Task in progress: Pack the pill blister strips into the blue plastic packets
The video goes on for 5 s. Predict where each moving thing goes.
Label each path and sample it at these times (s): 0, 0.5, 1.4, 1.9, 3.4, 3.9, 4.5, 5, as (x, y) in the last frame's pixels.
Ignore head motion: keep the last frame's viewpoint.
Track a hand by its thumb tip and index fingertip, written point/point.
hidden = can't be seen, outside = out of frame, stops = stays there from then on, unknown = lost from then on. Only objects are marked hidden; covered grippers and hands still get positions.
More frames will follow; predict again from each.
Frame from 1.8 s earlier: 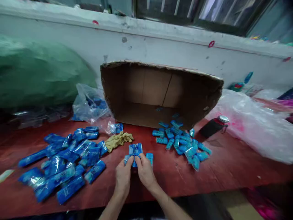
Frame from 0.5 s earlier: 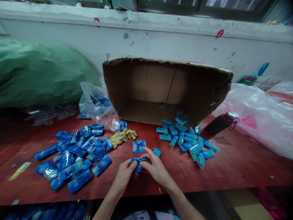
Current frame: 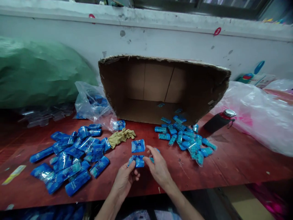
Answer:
blue plastic packet: (137, 161) (134, 161) (132, 158) (130, 159) (138, 163) (141, 165) (139, 163) hidden
teal pill blister strip: (156, 153) (151, 159) (147, 157) (146, 160) hidden hidden hidden hidden
left hand: (136, 161)/(137, 166) (133, 161)/(133, 168) (132, 160)/(132, 164) (130, 159)/(130, 161) (138, 163)/(143, 159) (143, 164)/(147, 163) (142, 165)/(145, 163) (94, 154)/(103, 148)
right hand: (146, 157)/(145, 147) (151, 155)/(154, 153) (150, 155)/(155, 153) (148, 158)/(151, 156) (141, 177)/(140, 155) (144, 178)/(140, 155) (142, 170)/(140, 156) (140, 150)/(139, 142)

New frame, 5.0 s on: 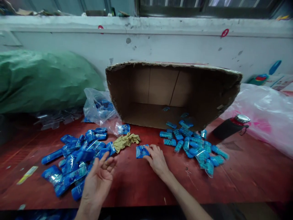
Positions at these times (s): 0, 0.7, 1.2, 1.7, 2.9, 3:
blue plastic packet: (142, 152) (140, 154) (144, 159) (154, 160) (136, 158) (138, 156)
left hand: (100, 159)/(108, 153) (142, 159)/(142, 159) (142, 155)/(138, 149) (130, 141)/(127, 137) (140, 162)/(137, 155) (141, 158)/(139, 155)
right hand: (145, 156)/(144, 147) (145, 162)/(140, 160) (147, 160)/(149, 154) (155, 158)/(155, 159) (138, 153)/(138, 155) (141, 153)/(140, 157)

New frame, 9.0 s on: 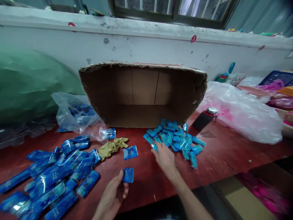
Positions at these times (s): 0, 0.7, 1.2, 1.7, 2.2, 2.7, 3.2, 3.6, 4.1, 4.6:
blue plastic packet: (128, 175) (124, 170) (125, 171) (125, 172) (127, 177) (132, 179) (133, 177) (129, 176) hidden hidden
teal pill blister strip: (155, 147) (137, 168) (138, 171) hidden hidden hidden hidden hidden hidden hidden
left hand: (125, 170)/(126, 178) (120, 169)/(122, 173) (122, 168)/(123, 171) (125, 169)/(126, 170) (126, 173)/(129, 170) (132, 177)/(137, 170) (133, 174)/(138, 172) (130, 172)/(134, 172) (57, 178)/(77, 167) (113, 169)/(114, 167)
right hand: (152, 152)/(152, 147) (138, 170)/(138, 163) (134, 174)/(134, 166) (133, 174)/(131, 165) (133, 188)/(135, 161) (136, 195)/(132, 163) (136, 187)/(131, 165) (134, 181)/(134, 164) (129, 168)/(125, 161) (124, 146)/(125, 143)

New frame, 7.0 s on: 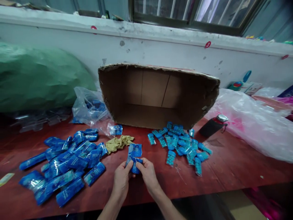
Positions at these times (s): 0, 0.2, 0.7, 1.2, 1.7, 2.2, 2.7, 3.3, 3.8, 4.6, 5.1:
blue plastic packet: (135, 165) (135, 166) (138, 166) (138, 170) (133, 170) (130, 168) stops
teal pill blister strip: (171, 158) (171, 158) (171, 158) (171, 158) (166, 165) (151, 167) (146, 168) (145, 168) (145, 168) (146, 169) (147, 166)
left hand: (134, 161)/(134, 163) (134, 161)/(134, 164) (138, 166)/(135, 166) (138, 171)/(135, 169) (131, 169)/(131, 171) (126, 166)/(128, 171) (128, 164)/(130, 169) (127, 162)/(128, 166) (127, 163)/(128, 166) (129, 165)/(130, 167) (128, 165)/(130, 170)
right hand: (136, 163)/(135, 165) (136, 163)/(136, 167) (151, 163)/(151, 169) (180, 163)/(184, 159) (169, 163)/(170, 157) (153, 165)/(156, 165) (147, 167)/(148, 164) (147, 169)/(146, 166) (147, 170)/(146, 166) (147, 168)/(148, 164) (148, 167)/(149, 162)

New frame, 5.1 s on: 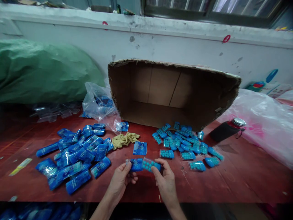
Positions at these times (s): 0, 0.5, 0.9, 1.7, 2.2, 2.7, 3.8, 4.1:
blue plastic packet: (135, 165) (135, 166) (135, 167) (135, 169) (135, 164) (135, 162) (141, 171) (142, 173)
teal pill blister strip: (152, 166) (149, 170) (151, 169) (149, 172) (147, 168) (142, 171) hidden hidden
left hand: (133, 162)/(135, 167) (132, 162)/(132, 166) (133, 163)/(134, 168) (133, 164)/(134, 168) (135, 162)/(135, 163) (138, 161)/(138, 163) (139, 170)/(145, 169) (141, 171)/(147, 173)
right hand: (154, 166)/(154, 162) (151, 169)/(152, 165) (152, 170)/(152, 165) (151, 171)/(152, 168) (145, 170)/(145, 165) (143, 176)/(142, 164) (142, 191)/(142, 160) (142, 187)/(140, 163)

